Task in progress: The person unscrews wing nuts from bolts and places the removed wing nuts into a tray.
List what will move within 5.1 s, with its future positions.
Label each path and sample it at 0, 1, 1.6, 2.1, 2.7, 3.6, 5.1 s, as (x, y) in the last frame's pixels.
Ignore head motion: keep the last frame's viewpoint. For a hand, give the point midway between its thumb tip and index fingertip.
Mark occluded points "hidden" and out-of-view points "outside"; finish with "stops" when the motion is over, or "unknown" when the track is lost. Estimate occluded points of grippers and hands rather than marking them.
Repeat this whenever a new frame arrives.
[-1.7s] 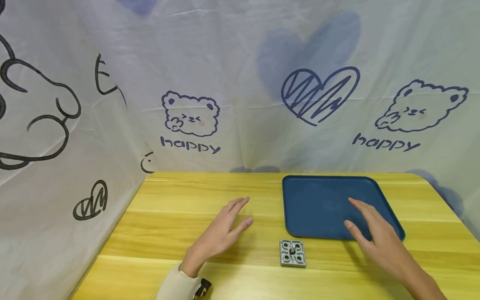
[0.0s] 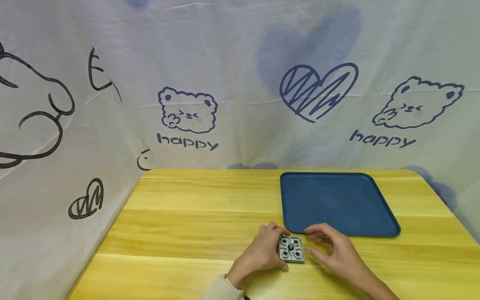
square gray metal plate with bolt: (291, 249) (283, 232) (277, 220) (272, 213) (277, 214) (277, 207) (274, 209)
small dark metal wing nut: (291, 247) (289, 233) (285, 222) hidden hidden (282, 210) (280, 212)
left hand: (285, 246) (284, 225) (277, 218) (272, 215) (274, 217) (275, 206) (272, 208)
right hand: (300, 234) (288, 223) (279, 214) (272, 209) stops

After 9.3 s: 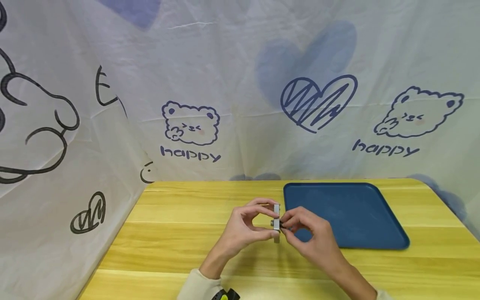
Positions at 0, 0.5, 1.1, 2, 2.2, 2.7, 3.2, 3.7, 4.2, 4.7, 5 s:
right hand: (279, 226) (280, 223) (279, 218) (280, 223) (278, 226) (277, 226) (282, 215) (281, 219) (280, 222) (279, 227) (278, 225)

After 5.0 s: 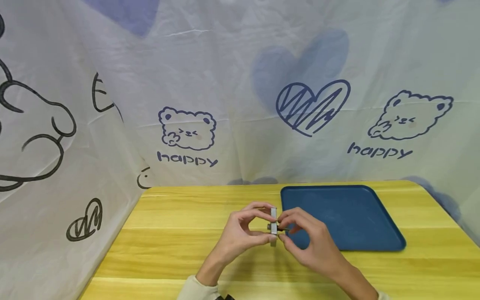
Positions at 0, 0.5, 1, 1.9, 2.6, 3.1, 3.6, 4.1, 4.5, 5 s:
right hand: (275, 228) (277, 222) (278, 222) (275, 232) (278, 219) (278, 222) (278, 226) (275, 232) (274, 230) (277, 221)

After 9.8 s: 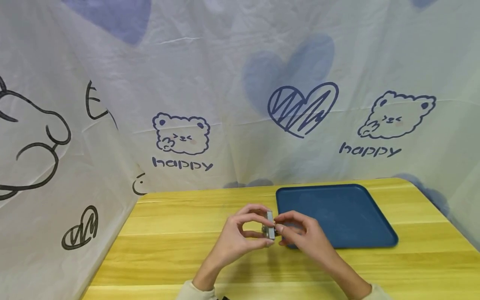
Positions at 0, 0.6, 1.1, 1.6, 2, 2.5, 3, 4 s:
right hand: (272, 219) (273, 226) (273, 230) (271, 237) (269, 233) (273, 218) (272, 223) (270, 231)

